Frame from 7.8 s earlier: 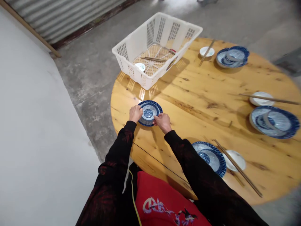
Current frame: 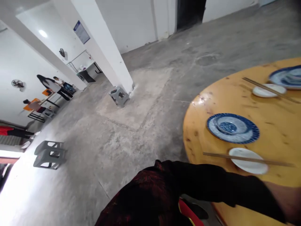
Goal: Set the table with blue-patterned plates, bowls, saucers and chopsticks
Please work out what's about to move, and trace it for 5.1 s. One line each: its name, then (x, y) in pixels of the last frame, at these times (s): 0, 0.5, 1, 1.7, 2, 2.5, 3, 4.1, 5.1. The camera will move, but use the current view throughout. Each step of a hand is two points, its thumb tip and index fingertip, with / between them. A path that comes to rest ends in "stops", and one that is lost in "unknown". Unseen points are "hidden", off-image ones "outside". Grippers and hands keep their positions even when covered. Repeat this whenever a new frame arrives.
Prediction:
small white saucer: hidden hidden (156, 105) (164, 66) (177, 58) (231, 30) (289, 6) outside hidden
pair of wooden chopsticks: hidden (170, 136) (157, 102) (161, 73) (179, 60) (220, 43) (266, 25) hidden hidden

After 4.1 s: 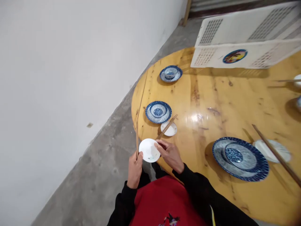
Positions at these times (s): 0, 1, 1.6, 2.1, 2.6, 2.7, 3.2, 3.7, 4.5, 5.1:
small white saucer: (150, 150) (130, 98) (162, 87) (168, 84) stops
pair of wooden chopsticks: hidden (132, 91) (158, 83) (158, 78) (160, 78) (160, 78) (164, 82) (165, 82) stops
right hand: (155, 144)/(152, 146) (134, 101)/(134, 104) (159, 91)/(161, 92) (164, 89)/(165, 90) (163, 86)/(161, 87) (158, 84)/(156, 87) (150, 79)/(146, 85) (151, 80)/(150, 85) stops

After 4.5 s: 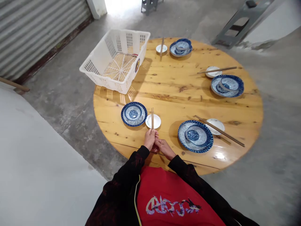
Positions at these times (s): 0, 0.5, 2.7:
right hand: (151, 141)/(154, 146) (152, 139)/(154, 144) (153, 136)/(154, 139)

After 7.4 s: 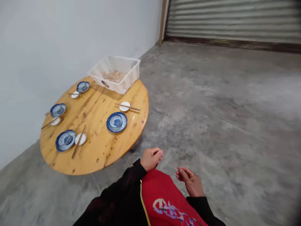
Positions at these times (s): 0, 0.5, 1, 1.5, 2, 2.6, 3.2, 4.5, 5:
blue-patterned bowl: (117, 122) (117, 122) (117, 122) (117, 122) (117, 122) (117, 122) (119, 122) (107, 110) (107, 107)
left hand: (162, 152)/(162, 158) (139, 114)/(140, 116) (129, 123)/(131, 125) (121, 133)/(123, 133) (125, 129)/(128, 128) (121, 133)/(123, 133) (121, 135)/(122, 134) (85, 141)/(88, 139) (70, 145)/(69, 146)
right hand: (179, 167)/(178, 169) (176, 117)/(177, 122) (157, 90)/(158, 95) (138, 97)/(140, 100) (125, 102)/(127, 104) (119, 118)/(121, 119) (120, 118)/(123, 118) (111, 108)/(116, 108) (112, 105)/(118, 104)

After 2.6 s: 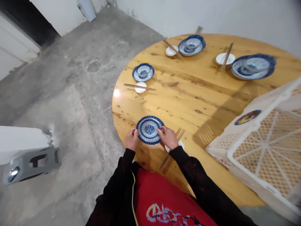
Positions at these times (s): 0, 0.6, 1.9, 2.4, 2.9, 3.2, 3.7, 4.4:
blue-patterned bowl: (150, 129) (150, 128) (164, 117) (173, 117) (172, 114) (175, 102) (171, 101) (168, 101)
blue-patterned bowl: (143, 71) (143, 71) (143, 71) (143, 69) (147, 66) (163, 91) (169, 105) (167, 104)
left hand: (137, 129)/(138, 131) (137, 128)/(138, 129) (136, 88)/(138, 90) (139, 71)/(139, 71) (142, 73)/(143, 76) (154, 93)/(154, 97) (160, 103)/(160, 108) (162, 99)/(161, 105)
right hand: (158, 128)/(159, 129) (160, 129)/(159, 132) (172, 121)/(174, 127) (179, 122)/(182, 132) (179, 119)/(179, 128) (182, 110)/(182, 117) (178, 109)/(178, 111) (176, 107)/(177, 106)

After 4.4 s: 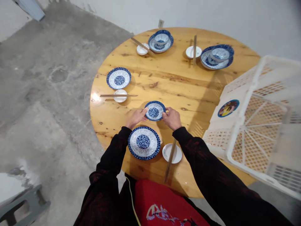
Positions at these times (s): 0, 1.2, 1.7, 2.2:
blue-patterned bowl: (155, 110) (266, 95) (264, 99) (262, 104)
blue-patterned bowl: (155, 112) (261, 98) (262, 101) (263, 106)
left hand: (148, 108)/(148, 115) (151, 143)/(145, 139) (142, 155)/(139, 152) (131, 147)/(132, 149)
right hand: (164, 113)/(164, 111) (267, 100)/(264, 100) unknown

